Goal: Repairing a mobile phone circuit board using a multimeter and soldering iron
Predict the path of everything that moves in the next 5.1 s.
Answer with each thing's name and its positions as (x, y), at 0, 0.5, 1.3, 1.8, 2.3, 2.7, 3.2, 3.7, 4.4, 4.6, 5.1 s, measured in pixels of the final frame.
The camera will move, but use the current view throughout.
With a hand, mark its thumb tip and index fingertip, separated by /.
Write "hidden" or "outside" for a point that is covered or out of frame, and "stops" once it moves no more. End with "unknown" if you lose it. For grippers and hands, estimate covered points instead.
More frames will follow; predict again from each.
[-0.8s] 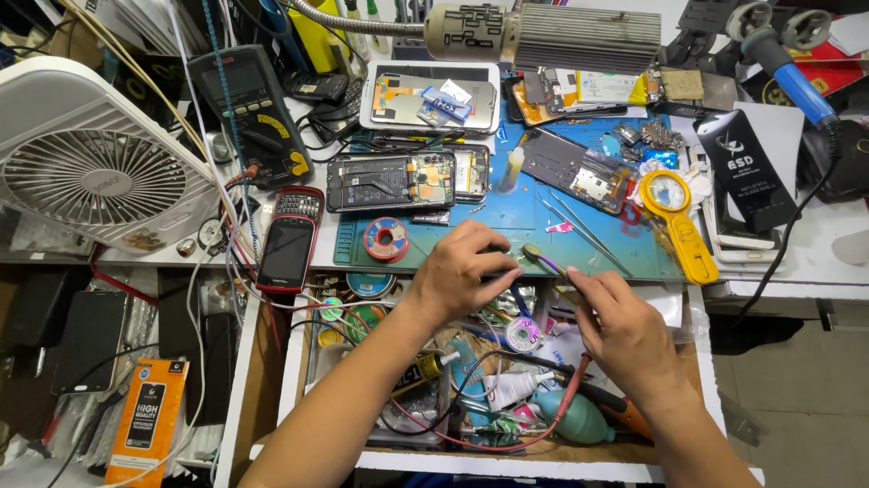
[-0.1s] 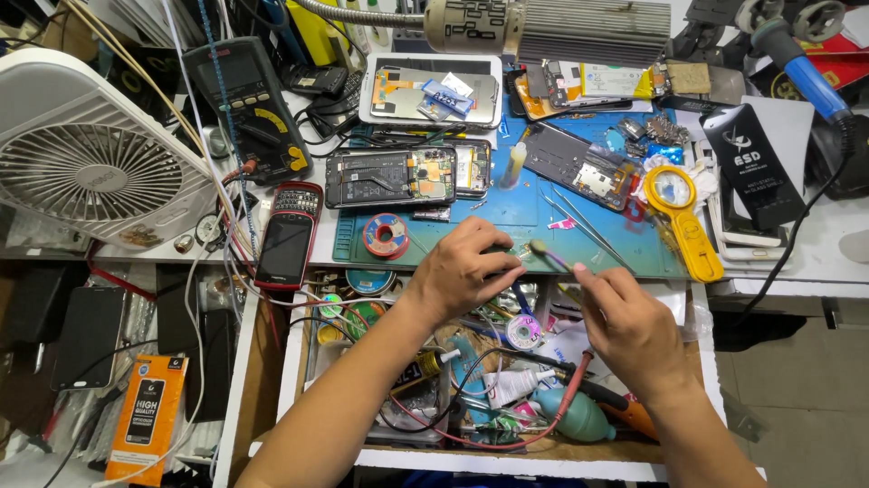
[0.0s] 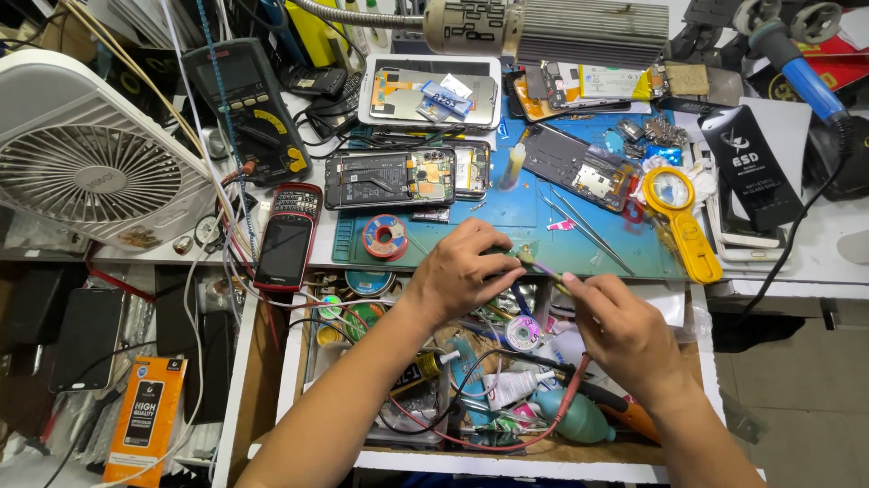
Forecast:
purple-handled toothbrush: (557, 277) (559, 273) (559, 271) (560, 276) (556, 274) (579, 262) (559, 272) (614, 245) (632, 244) (634, 246) (585, 278)
left hand: (520, 269)/(515, 267) (519, 270)/(514, 268) (519, 268)/(516, 264) (522, 271)/(515, 262) (520, 268)/(515, 265) (522, 269)/(515, 264) (522, 267)/(516, 264) (528, 276)/(518, 262) (525, 252)/(514, 247) (522, 250)/(517, 245) (514, 249)/(513, 254)
right hand: (577, 303)/(566, 289) (580, 300)/(568, 289) (578, 296)/(565, 284) (580, 310)/(568, 279) (573, 301)/(561, 289) (592, 289)/(582, 274) (575, 295)/(565, 283) (620, 271)/(625, 248) (636, 274)/(644, 250) (640, 275)/(648, 252) (598, 297)/(592, 283)

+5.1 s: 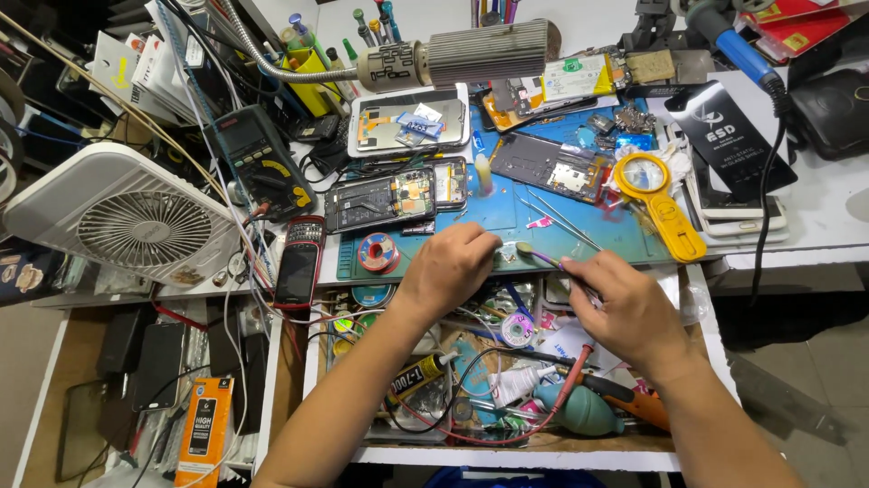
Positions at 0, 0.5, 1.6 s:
purple-handled toothbrush: (558, 267) (545, 272) (534, 267)
right hand: (574, 284)/(565, 271) (565, 292)/(552, 280) (554, 287)/(542, 274)

